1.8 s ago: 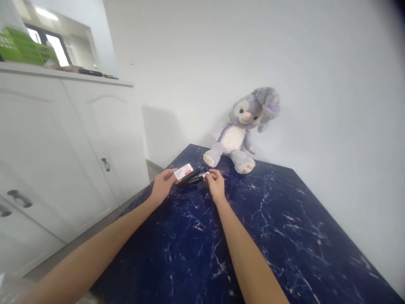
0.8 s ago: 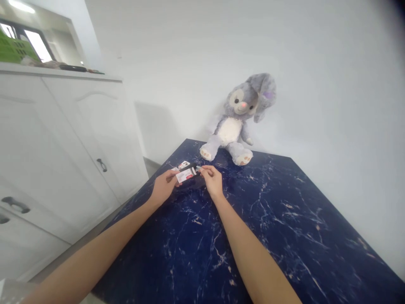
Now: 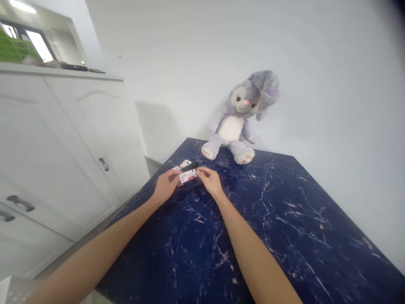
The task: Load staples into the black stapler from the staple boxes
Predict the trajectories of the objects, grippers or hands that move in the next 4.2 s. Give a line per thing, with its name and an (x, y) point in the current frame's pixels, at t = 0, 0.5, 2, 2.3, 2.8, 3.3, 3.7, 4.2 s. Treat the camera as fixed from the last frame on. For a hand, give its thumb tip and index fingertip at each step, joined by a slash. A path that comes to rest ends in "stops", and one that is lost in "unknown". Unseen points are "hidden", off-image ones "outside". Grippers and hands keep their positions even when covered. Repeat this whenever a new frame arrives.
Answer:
black stapler: (190, 168) (190, 168) (188, 171) (191, 172) (191, 172) (191, 173) (190, 174) (188, 176)
white and red staple box: (188, 177) (189, 176) (168, 173) (167, 172) (169, 191) stops
left hand: (182, 176)/(182, 175) (186, 180)/(187, 175) (173, 173)/(174, 167) (172, 174)/(169, 162) (176, 176)/(178, 175) (179, 182)/(181, 171) stops
right hand: (197, 172)/(196, 170) (198, 173)/(196, 173) (202, 173)/(198, 173) (206, 174)/(206, 165) (201, 176)/(206, 163) (204, 179)/(205, 164) (205, 180)/(203, 165) (204, 182)/(200, 172)

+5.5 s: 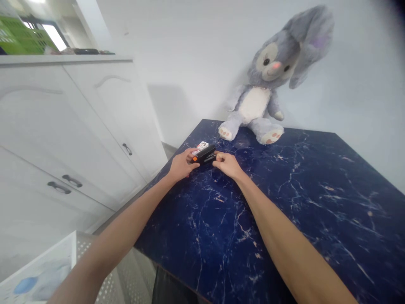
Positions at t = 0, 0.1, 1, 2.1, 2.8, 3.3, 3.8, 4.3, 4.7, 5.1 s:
black stapler: (204, 155) (204, 156) (208, 157) (207, 159) (214, 165) (240, 199) (245, 210) (246, 195) (247, 198) (253, 192)
white and red staple box: (188, 170) (188, 170) (188, 170) (188, 170) (188, 170) (188, 170) (237, 242) (253, 223) (262, 223) (269, 224)
white and red staple box: hidden hidden (244, 230) (244, 230) (244, 230) (244, 230) (244, 230) (244, 230) (250, 231) (276, 219)
left hand: (199, 165)/(197, 151) (200, 166)/(198, 152) (195, 159)/(192, 149) (200, 164)/(193, 156) (208, 149)/(217, 157) (239, 182)/(244, 190) (244, 192)/(248, 198) (245, 202)/(250, 190) (247, 202)/(254, 188) (243, 197)/(249, 180)
right hand: (215, 164)/(222, 165) (215, 163)/(220, 165) (218, 160)/(218, 148) (215, 165)/(212, 153) (232, 150)/(224, 153) (272, 203)/(274, 186) (246, 280)/(236, 266) (258, 237)/(246, 221) (251, 231)/(241, 210) (267, 221)/(268, 204)

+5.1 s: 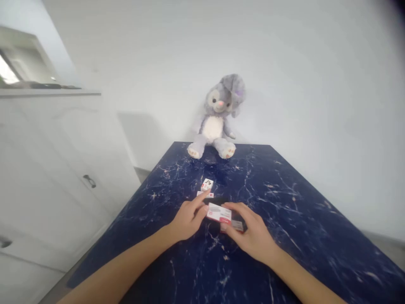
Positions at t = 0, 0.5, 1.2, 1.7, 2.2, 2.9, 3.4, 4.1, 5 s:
white and red staple box: (219, 214) (220, 208) (219, 204) (218, 204) (217, 205) (216, 202) (217, 201) (220, 204) (218, 201)
left hand: (206, 206)/(211, 191) (209, 207)/(214, 202) (208, 206)/(212, 202) (207, 206)/(208, 202) (209, 220)/(211, 201) (209, 217)/(210, 199) (210, 210)/(211, 199) (212, 215)/(213, 200) (209, 211)/(208, 195)
right hand: (226, 223)/(225, 208) (229, 219)/(226, 202) (228, 219)/(226, 201) (229, 219)/(227, 202) (228, 221)/(227, 203) (233, 214)/(230, 201) (233, 214)/(232, 202) (236, 207)/(236, 204) (245, 204)/(241, 197)

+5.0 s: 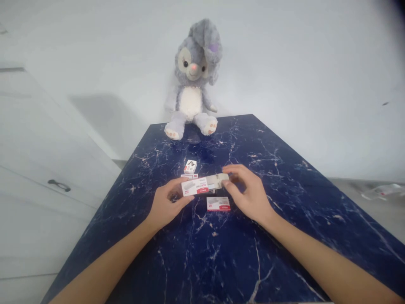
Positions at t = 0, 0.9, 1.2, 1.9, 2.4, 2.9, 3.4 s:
white and red staple box: (218, 204) (218, 204) (218, 204) (218, 204) (218, 204) (219, 194) (208, 198)
white and red staple box: (196, 187) (197, 189) (196, 188) (200, 193) (198, 200) (199, 214) (200, 218)
left hand: (191, 196)/(188, 180) (193, 199)/(190, 183) (192, 198)/(189, 181) (197, 207)/(192, 189) (197, 210)/(193, 191) (195, 223)/(200, 203) (195, 197)/(202, 187)
right hand: (227, 182)/(223, 175) (221, 187)/(219, 189) (222, 182)/(221, 184) (215, 190)/(215, 189) (217, 198)/(216, 198) (227, 200)/(225, 190) (214, 207)/(212, 191)

